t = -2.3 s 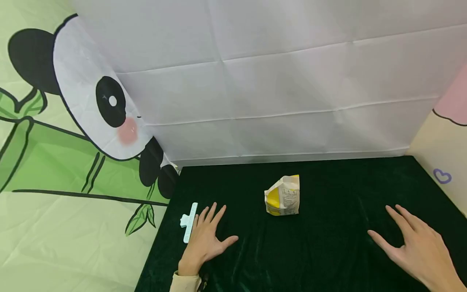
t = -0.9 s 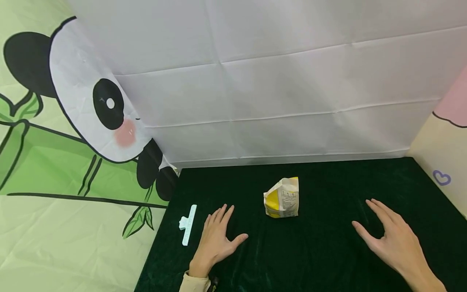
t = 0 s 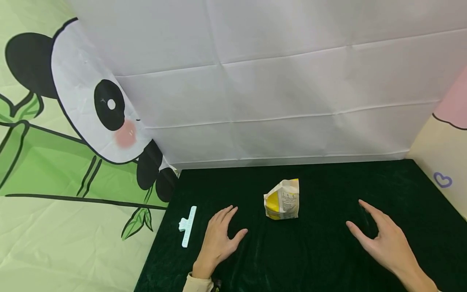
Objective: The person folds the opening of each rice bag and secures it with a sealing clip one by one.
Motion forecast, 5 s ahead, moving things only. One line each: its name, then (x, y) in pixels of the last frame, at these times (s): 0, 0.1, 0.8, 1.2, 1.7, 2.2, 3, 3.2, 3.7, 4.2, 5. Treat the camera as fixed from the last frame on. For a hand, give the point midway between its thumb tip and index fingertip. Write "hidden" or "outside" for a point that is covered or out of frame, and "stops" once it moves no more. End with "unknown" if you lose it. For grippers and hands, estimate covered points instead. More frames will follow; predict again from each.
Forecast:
left hand: (236, 218) (236, 218) (235, 218) (236, 217) (238, 217) (239, 217) (243, 217) (244, 217) (245, 219) (245, 217) (248, 211)
right hand: (346, 210) (344, 209) (334, 209) (330, 209) (324, 208) (319, 208) (315, 207) (314, 207) (313, 210) (313, 208) (310, 204)

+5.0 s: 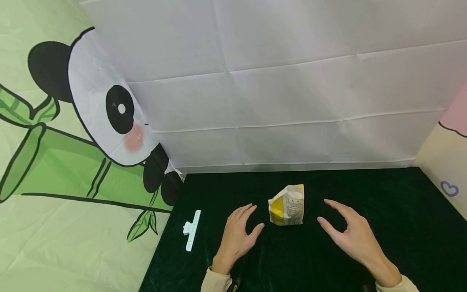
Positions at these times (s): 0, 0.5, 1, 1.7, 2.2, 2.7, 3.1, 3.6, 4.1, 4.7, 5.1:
left hand: (252, 214) (255, 213) (257, 212) (259, 208) (260, 207) (262, 207) (265, 206) (267, 203) stops
right hand: (315, 208) (313, 207) (311, 206) (309, 203) (307, 200) (305, 198) (303, 197) (300, 195) (300, 192) (296, 192) (296, 193)

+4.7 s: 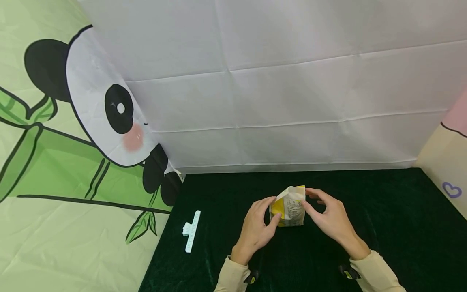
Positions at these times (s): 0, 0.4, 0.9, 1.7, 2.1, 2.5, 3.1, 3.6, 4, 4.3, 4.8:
left hand: (271, 205) (271, 207) (272, 206) (274, 203) (274, 203) (273, 204) (273, 204) (274, 201) (275, 196) (278, 194) (279, 190)
right hand: (297, 195) (297, 195) (293, 190) (288, 185) (285, 185) (284, 186) stops

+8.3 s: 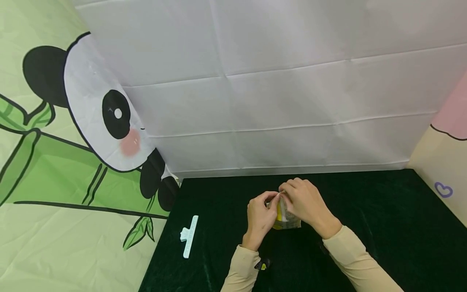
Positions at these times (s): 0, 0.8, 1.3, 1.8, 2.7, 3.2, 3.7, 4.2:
left hand: (272, 194) (272, 195) (272, 195) (271, 195) (268, 199) (267, 201) stops
right hand: (275, 193) (274, 194) (273, 194) (272, 195) (269, 197) (268, 198) (269, 199) (266, 202)

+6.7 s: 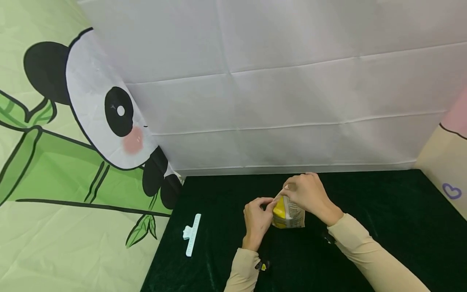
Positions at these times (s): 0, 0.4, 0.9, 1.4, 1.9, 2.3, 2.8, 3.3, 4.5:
left hand: (269, 199) (268, 199) (269, 197) (268, 201) (268, 201) (267, 202) (268, 202) (264, 202) (260, 205)
right hand: (277, 191) (278, 187) (280, 181) (278, 187) (279, 187) (276, 191) stops

